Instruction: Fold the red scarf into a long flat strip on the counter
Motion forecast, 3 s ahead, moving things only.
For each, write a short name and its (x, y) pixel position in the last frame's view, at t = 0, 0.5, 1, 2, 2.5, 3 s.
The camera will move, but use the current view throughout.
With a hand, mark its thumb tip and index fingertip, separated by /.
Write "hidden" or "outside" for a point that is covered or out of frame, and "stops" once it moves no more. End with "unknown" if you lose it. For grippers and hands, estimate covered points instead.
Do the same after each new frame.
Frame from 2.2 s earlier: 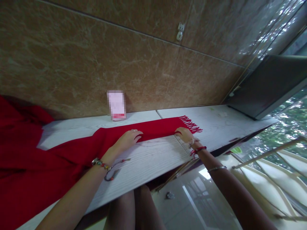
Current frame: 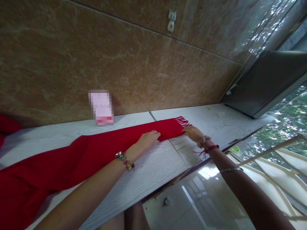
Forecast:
left hand: (157, 139)/(158, 139) (158, 147)/(160, 147) (167, 140)/(166, 133) (152, 134)/(146, 127) (153, 134)/(146, 127) unknown

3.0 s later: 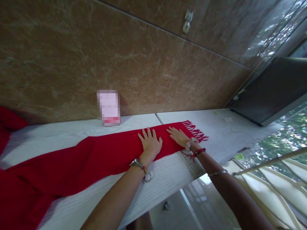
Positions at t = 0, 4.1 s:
right hand: (171, 135)/(167, 130) (191, 122)/(188, 119)

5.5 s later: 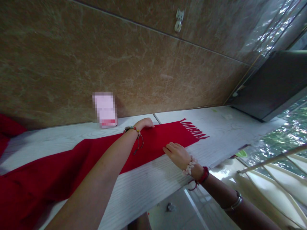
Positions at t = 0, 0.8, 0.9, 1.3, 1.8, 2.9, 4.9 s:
red fringed scarf: (94, 155) (107, 178) (108, 174) (108, 171) (111, 172) (69, 177) (110, 167)
left hand: (153, 128)/(153, 130) (158, 108)/(154, 109) (157, 105)/(154, 104) (159, 105)/(154, 107) (156, 108)/(154, 110) (92, 53)/(90, 60) (137, 136)/(138, 131)
right hand: (164, 150)/(165, 153) (179, 151)/(172, 147) (180, 148)/(174, 146) (159, 128)/(161, 123) (164, 135)/(170, 146) (111, 93)/(105, 96) (170, 127)/(167, 124)

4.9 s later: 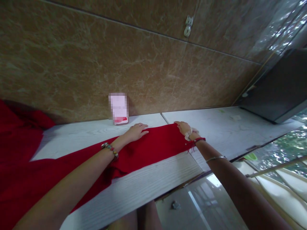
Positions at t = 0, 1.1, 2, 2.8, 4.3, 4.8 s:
red fringed scarf: (122, 160) (119, 165) (106, 155) (104, 154) (102, 155) (102, 156)
left hand: (147, 133)/(147, 128) (152, 135)/(153, 127) (156, 145)/(156, 136) (154, 141)/(155, 128) (160, 151)/(165, 146) (159, 151)/(163, 145)
right hand: (177, 126)/(174, 123) (167, 136)/(166, 128) (172, 135)/(170, 128) (175, 129)/(174, 128) (172, 139)/(170, 132) (176, 136)/(174, 133)

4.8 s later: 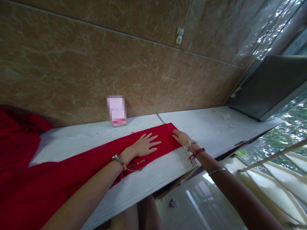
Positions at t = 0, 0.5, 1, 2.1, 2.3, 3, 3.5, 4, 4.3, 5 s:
red fringed scarf: (102, 157) (101, 155) (102, 155) (99, 157) (100, 157) (103, 180) (91, 156) (95, 145) (86, 148) (86, 154)
left hand: (157, 149)/(160, 143) (154, 152)/(158, 144) (152, 145)/(154, 137) (149, 146)/(152, 140) unknown
right hand: (172, 135)/(170, 133) (170, 135)/(168, 128) (168, 136)/(168, 131) (165, 133)/(163, 127) (168, 134)/(166, 129) (171, 129)/(169, 124) (158, 138)/(155, 132) (166, 132)/(163, 127) (156, 132)/(153, 127) (135, 151)/(130, 146)

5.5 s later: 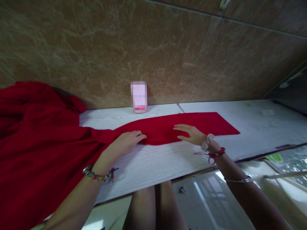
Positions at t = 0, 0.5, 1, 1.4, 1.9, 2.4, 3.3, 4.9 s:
red fringed scarf: (117, 134) (118, 135) (120, 134) (121, 135) (121, 134) (124, 136) (131, 135) (134, 132)
left hand: (136, 140)/(146, 137) (144, 138)/(149, 137) (143, 137)/(149, 137) (140, 143)/(156, 141) (159, 138)/(162, 131) (166, 132)/(161, 123) (165, 132)/(159, 122) (166, 137)/(165, 126)
right hand: (177, 136)/(170, 130) (174, 139)/(167, 135) (181, 133)/(174, 134) (180, 137)/(173, 137) (176, 139)/(171, 137) (179, 130)/(176, 124) (201, 118)/(198, 114) unknown

